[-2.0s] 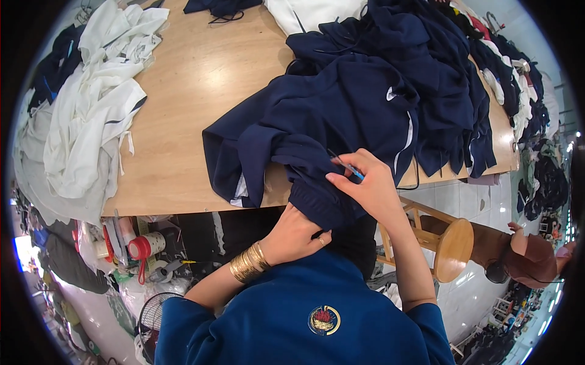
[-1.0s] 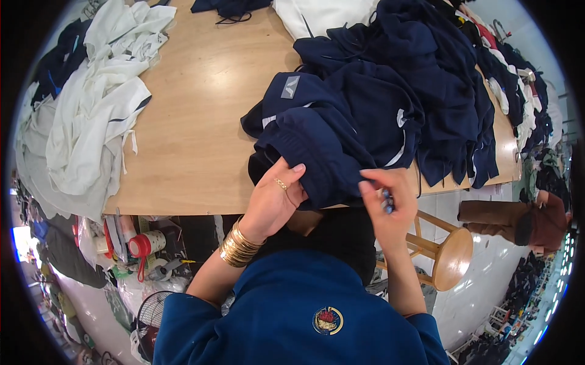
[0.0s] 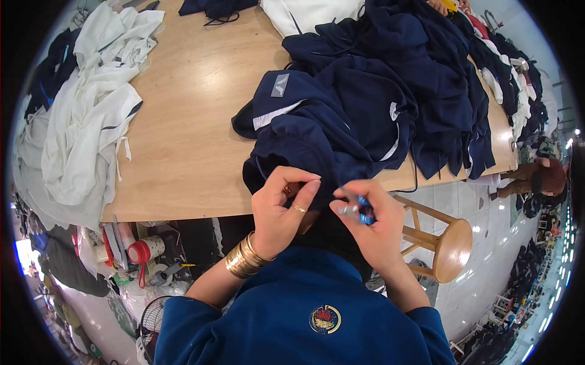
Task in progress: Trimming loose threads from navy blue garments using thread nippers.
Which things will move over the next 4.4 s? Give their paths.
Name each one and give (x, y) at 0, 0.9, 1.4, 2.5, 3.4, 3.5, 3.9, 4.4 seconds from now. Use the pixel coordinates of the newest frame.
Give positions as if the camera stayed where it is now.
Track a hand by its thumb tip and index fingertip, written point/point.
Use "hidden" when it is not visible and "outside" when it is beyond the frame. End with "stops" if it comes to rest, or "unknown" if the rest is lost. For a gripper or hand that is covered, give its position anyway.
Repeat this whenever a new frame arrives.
navy blue shorts with white stripes: (324, 132) (323, 132) (323, 131) (330, 139) (327, 143) (326, 142) (323, 140) (314, 141)
blue-handled thread nippers: (359, 210) (340, 191) (378, 183) (402, 190) (440, 207) (439, 206) (434, 207) (404, 201)
left hand: (314, 185)/(312, 176) (316, 193)/(315, 185) (328, 224)/(328, 218) (285, 154)/(306, 154) (248, 131)/(290, 121) (249, 133)/(291, 123) (258, 142)/(301, 130) (277, 153)/(295, 142)
right hand: (340, 205)/(346, 191) (329, 198)/(346, 187) (347, 186)/(355, 178) (368, 201)/(372, 191) (410, 211)/(411, 203) (409, 210)/(411, 202) (408, 212)/(408, 205) (383, 210)/(384, 204)

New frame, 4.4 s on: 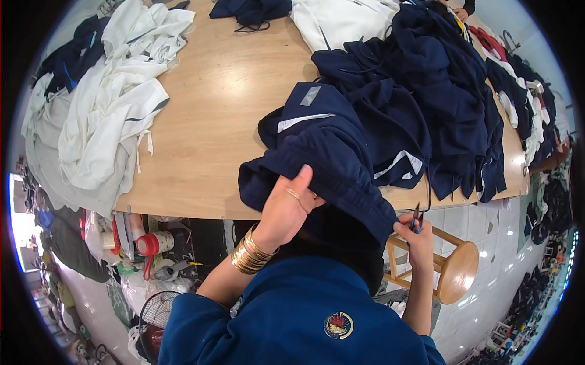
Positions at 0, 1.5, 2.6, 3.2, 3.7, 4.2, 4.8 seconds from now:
blue-handled thread nippers: (417, 219) (364, 213) (345, 213) (347, 212) (351, 211) (375, 207) (429, 112)
left hand: (304, 164)/(321, 154) (317, 215)/(312, 193) (320, 208)/(318, 201) (326, 211)/(323, 205) (328, 216)/(326, 209) (341, 242)/(338, 240) (256, 113)/(276, 108)
right hand: (396, 226)/(398, 220) (343, 202)/(348, 199) (332, 221)/(350, 212) (335, 218)/(352, 211) (340, 217)/(357, 209) (359, 202)/(369, 185) (431, 131)/(428, 113)

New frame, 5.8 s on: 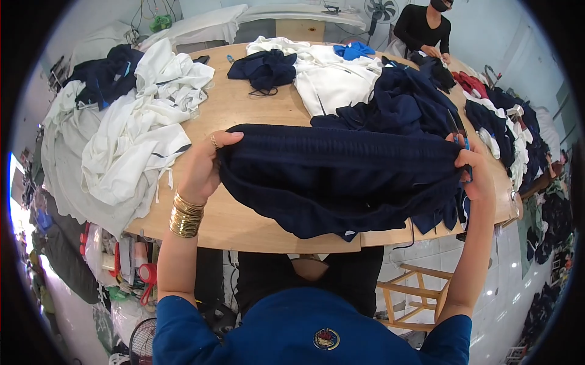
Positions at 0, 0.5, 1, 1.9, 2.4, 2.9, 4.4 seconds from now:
navy blue shorts with white stripes: (340, 175) (331, 207) (326, 205) (327, 198) (329, 200) stops
blue-handled thread nippers: (462, 137) (385, 169) (338, 208) (358, 195) (351, 222) (355, 227) (358, 234)
left hand: (232, 135)/(240, 134) (278, 199)/(283, 200) (302, 211)/(297, 206) (311, 217)/(312, 211) (305, 239)/(315, 219) (304, 243)/(318, 222) (328, 227)/(324, 226)
right hand: (458, 161)/(448, 142) (387, 175)/(386, 167) (330, 210)/(332, 206) (337, 203)/(333, 197) (342, 227)/(352, 215) (349, 233)/(360, 218) (350, 240)/(362, 230)

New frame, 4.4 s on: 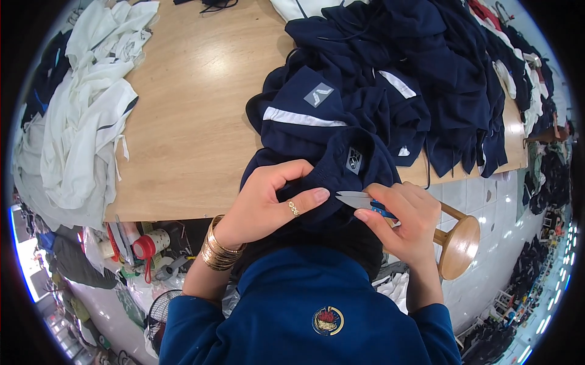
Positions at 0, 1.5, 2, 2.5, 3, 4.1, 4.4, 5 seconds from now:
navy blue shorts with white stripes: (327, 146) (331, 145) (326, 154) (327, 161) (341, 154) (350, 150) stops
blue-handled thread nippers: (367, 203) (393, 186) (429, 141) (465, 142) (448, 127) (432, 177) (390, 202) (389, 204)
left hand: (323, 195)/(317, 189) (310, 200)/(318, 177) (235, 182)/(244, 176) (219, 183)/(227, 184) (313, 174)/(314, 139) (342, 186)/(348, 175) (343, 194)/(348, 179) (344, 197)/(350, 182)
right hand: (357, 211)/(374, 196) (369, 196)/(387, 163) (408, 164)/(406, 149) (447, 162)/(439, 152) (431, 152)/(427, 136) (424, 174)/(414, 174) (386, 210)/(380, 221) (384, 214)/(381, 225)

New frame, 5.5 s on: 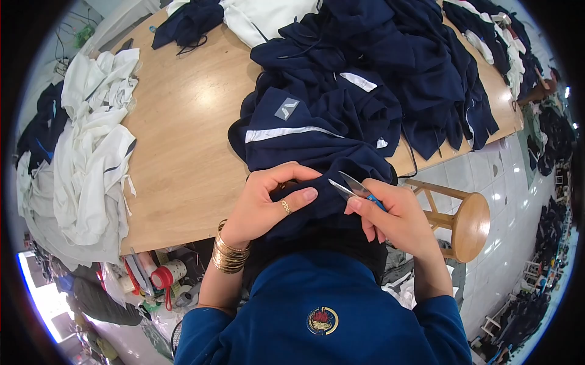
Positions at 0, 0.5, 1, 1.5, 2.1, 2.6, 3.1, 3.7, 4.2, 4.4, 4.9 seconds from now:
blue-handled thread nippers: (358, 192) (371, 180) (366, 178) (368, 195) (361, 191) (354, 191) (357, 191) (362, 196) (354, 196) stops
left hand: (314, 193)/(320, 179) (314, 194)/(318, 182) (319, 195)/(323, 180) (319, 195)/(323, 180) (318, 194)/(323, 187) (320, 194)/(325, 187) (318, 195)/(324, 187) (317, 191)/(320, 192) (319, 190)/(325, 190) stops
right hand: (353, 200)/(356, 213) (358, 188)/(353, 181) (346, 180)/(350, 172) (362, 203)/(359, 210) (354, 203)/(363, 183) (352, 202)/(362, 183) (354, 196)/(363, 183) (358, 206)/(369, 190) (350, 205)/(361, 190) stops

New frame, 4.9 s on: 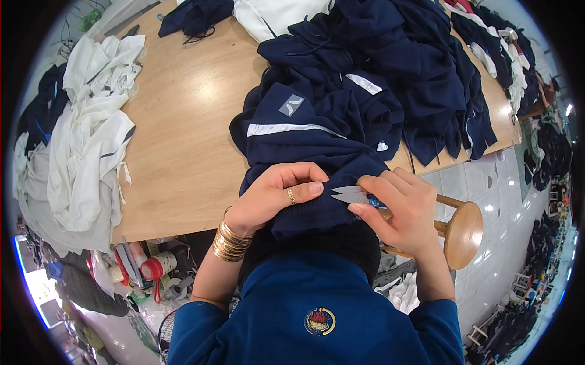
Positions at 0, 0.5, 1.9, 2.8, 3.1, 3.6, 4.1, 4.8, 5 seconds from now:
navy blue shorts with white stripes: (321, 148) (321, 148) (321, 148) (320, 152) (327, 146) (300, 158) (311, 136) (300, 147) (324, 148)
blue-handled thread nippers: (358, 195) (354, 194) (374, 181) (357, 203) (361, 198) (381, 177) (367, 168) (377, 223) (403, 216)
left hand: (321, 186)/(329, 187) (323, 186)/(332, 185) (310, 179)/(310, 171) (320, 205)/(317, 157) (323, 200)/(319, 153) (338, 170)/(327, 140) (335, 150)/(323, 127) (321, 179)/(313, 147) (331, 190)/(323, 154)
right hand: (353, 205)/(367, 187) (350, 205)/(363, 186) (360, 195)/(373, 175) (352, 213)/(364, 196) (355, 208)/(367, 192) (376, 179)/(378, 157) (345, 163)/(347, 151) (361, 202)/(348, 189) (377, 205)/(374, 194)

